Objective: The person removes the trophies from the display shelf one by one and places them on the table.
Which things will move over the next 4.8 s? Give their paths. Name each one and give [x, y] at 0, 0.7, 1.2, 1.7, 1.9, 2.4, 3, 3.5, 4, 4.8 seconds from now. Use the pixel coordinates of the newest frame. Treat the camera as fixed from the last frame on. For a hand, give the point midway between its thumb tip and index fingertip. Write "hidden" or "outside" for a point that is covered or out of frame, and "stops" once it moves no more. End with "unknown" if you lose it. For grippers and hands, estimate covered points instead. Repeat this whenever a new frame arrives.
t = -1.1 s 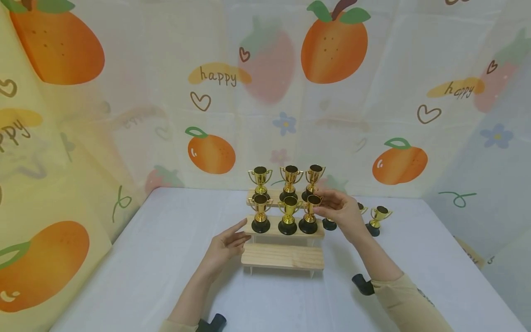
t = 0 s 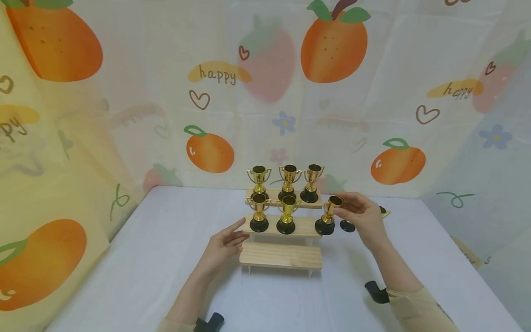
small gold trophy with black base: [329, 215] [339, 219] [339, 224] [334, 227] [335, 227] [332, 231] stops
right hand: [329, 202] [340, 204] [338, 210] [334, 213] [333, 214] [329, 217] stops

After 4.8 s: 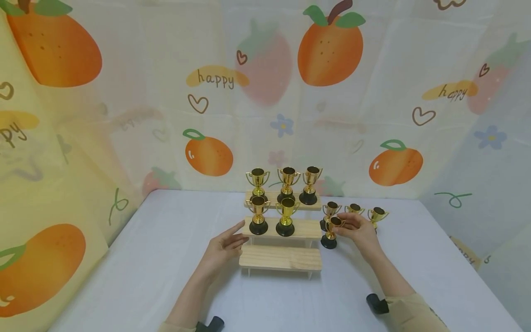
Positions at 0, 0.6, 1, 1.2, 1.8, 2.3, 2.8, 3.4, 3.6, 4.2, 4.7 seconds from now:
right hand: [330, 221] [333, 216] [334, 210] [334, 209] [328, 202] [311, 205] [295, 203] [285, 203] stops

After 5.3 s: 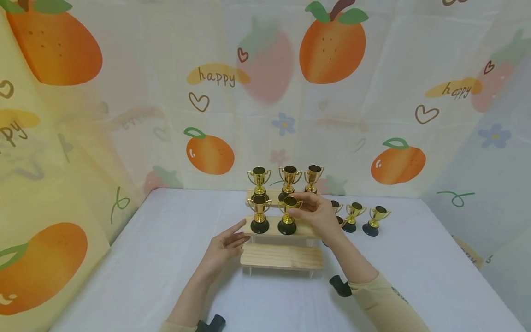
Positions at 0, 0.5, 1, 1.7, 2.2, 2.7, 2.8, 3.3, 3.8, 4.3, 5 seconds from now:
small yellow-gold trophy with black base: [288, 216] [291, 215] [300, 215] [320, 214] [338, 212] [349, 215] [351, 217] [363, 219] [362, 224] [360, 226] [358, 229]
right hand: [284, 202] [288, 203] [298, 202] [319, 201] [336, 199] [349, 202] [350, 203] [361, 206] [361, 211] [359, 212] [355, 216]

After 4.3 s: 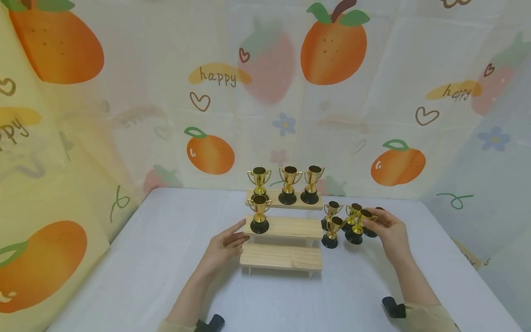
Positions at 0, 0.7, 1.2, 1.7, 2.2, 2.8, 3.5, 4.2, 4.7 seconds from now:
right hand: [358, 212] [355, 216] [354, 220] [353, 221] [354, 222] [356, 219] [360, 206] [329, 208] [300, 208]

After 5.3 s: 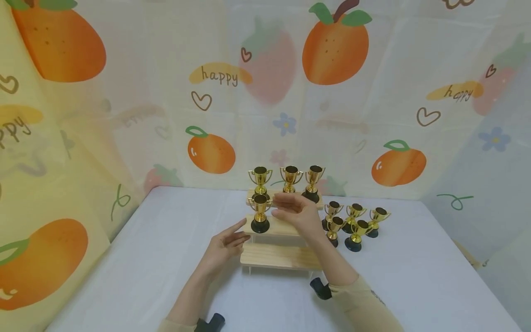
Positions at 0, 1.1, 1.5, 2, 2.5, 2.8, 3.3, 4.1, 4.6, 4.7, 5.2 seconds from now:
small gold trophy with black base: [260, 213] [260, 213] [259, 213] [263, 213] [277, 214] [287, 215] [306, 214] [337, 208] [361, 204] [368, 204] [390, 209]
right hand: [269, 203] [253, 199] [253, 200] [257, 200] [271, 200] [282, 200] [302, 199] [333, 193] [359, 190] [366, 190] [389, 195]

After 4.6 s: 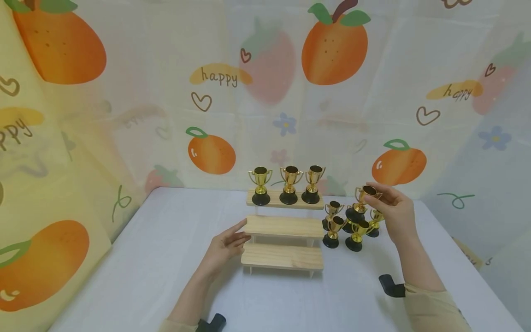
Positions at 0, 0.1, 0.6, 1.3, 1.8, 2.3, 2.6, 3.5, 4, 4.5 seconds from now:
small gold trophy with black base: [362, 204] [368, 203] [391, 208] [393, 223] [385, 231] [382, 235] stops
right hand: [360, 190] [366, 189] [390, 194] [390, 209] [381, 217] [377, 221] stops

